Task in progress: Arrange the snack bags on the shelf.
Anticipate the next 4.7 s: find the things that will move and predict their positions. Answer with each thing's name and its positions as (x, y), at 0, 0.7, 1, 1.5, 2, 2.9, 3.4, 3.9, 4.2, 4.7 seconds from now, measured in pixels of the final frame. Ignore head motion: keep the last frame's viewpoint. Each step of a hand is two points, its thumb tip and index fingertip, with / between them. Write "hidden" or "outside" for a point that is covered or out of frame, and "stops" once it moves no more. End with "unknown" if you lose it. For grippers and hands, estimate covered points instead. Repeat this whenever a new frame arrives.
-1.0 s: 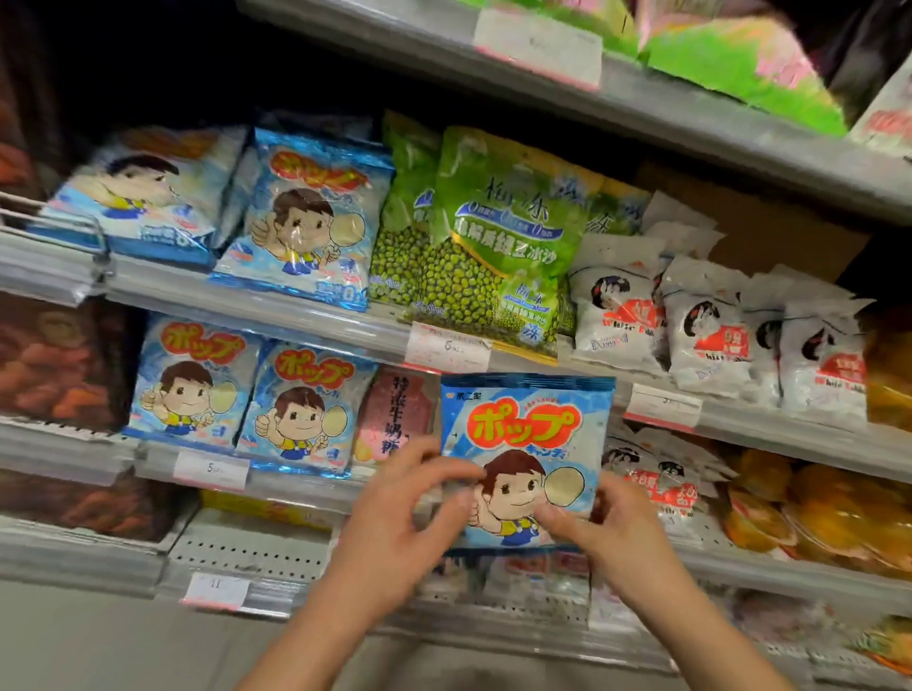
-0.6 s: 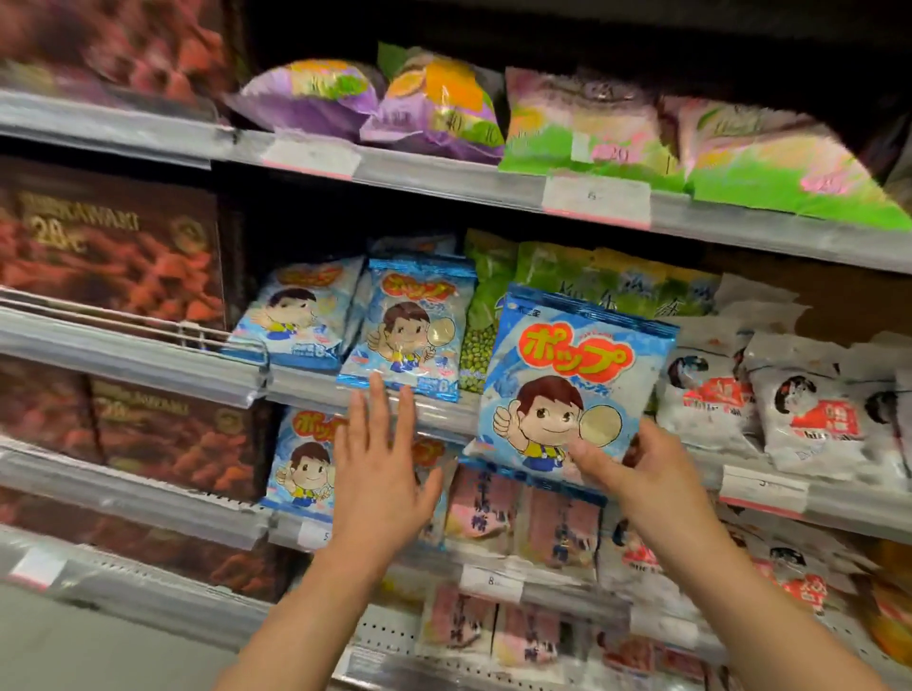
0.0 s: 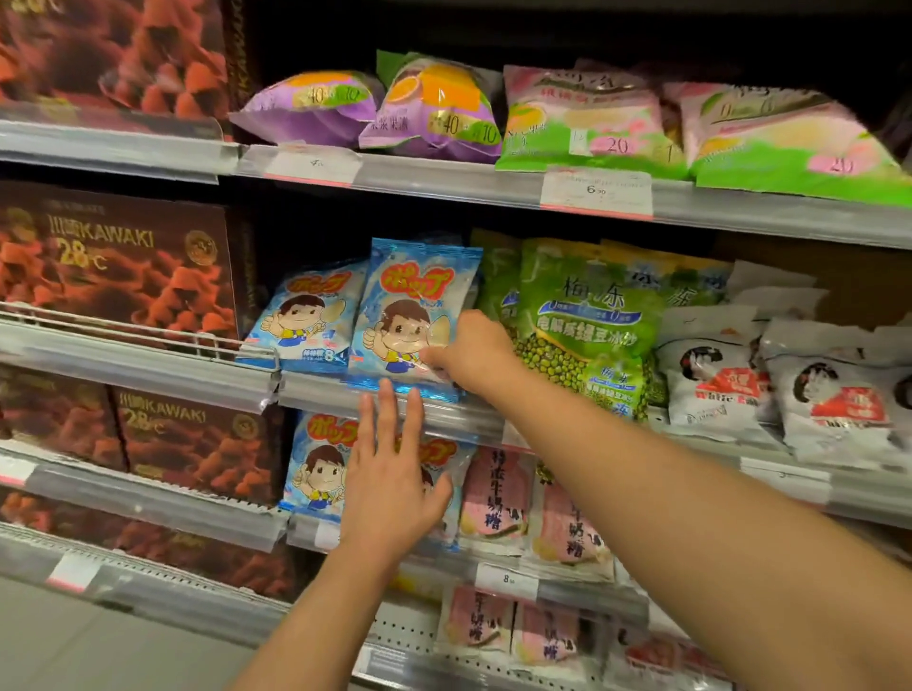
White Rabbit candy bag: (644, 658) (644, 658) (644, 658) (644, 658) (644, 658) (637, 659) (623, 640) stops
left hand: (448, 474)/(409, 392) (500, 454)/(491, 407) (748, 450)/(742, 382) (799, 493)/(762, 411) outside (621, 667)/(612, 676) (597, 643)/(595, 644) (596, 649)/(592, 647) (598, 646)/(593, 643) (611, 656)/(594, 633)
right hand: (421, 353)/(453, 346) (876, 402)/(887, 403) (848, 424)/(889, 443) (859, 433)/(881, 436) outside (716, 680)/outside (717, 675)/(718, 673) outside (771, 689)/outside outside

